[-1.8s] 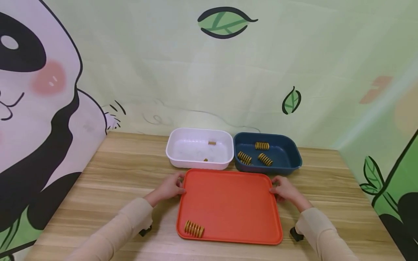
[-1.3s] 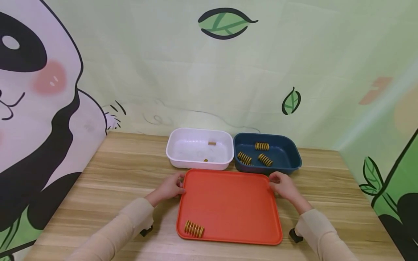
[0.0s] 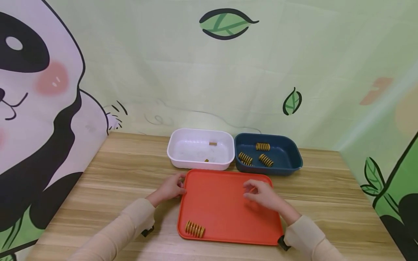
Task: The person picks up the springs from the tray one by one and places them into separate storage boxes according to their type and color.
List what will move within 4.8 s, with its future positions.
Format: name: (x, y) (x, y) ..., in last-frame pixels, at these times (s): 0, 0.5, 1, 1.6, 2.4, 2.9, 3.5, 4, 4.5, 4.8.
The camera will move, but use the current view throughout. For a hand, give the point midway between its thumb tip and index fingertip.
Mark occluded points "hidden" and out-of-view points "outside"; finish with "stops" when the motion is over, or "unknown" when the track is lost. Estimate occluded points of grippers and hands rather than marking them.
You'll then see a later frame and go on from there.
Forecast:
large yellow spring: (195, 229) (195, 229) (195, 229) (195, 229) (195, 229) (195, 229) (196, 228) (197, 221) (200, 210) (204, 201)
right hand: (238, 187) (230, 191) (222, 198) (211, 207) (198, 217) (194, 221) (194, 222) (197, 216) (200, 206) (204, 197)

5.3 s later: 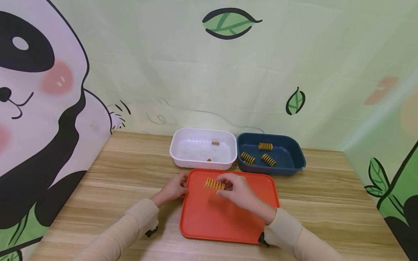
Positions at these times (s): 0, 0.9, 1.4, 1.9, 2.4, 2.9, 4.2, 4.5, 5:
large yellow spring: (215, 185) (232, 166) (240, 160) (244, 156) (249, 153) (253, 152) (259, 153) stops
right hand: (214, 182) (229, 164) (235, 159) (239, 155) (245, 151) (248, 150) (254, 152) stops

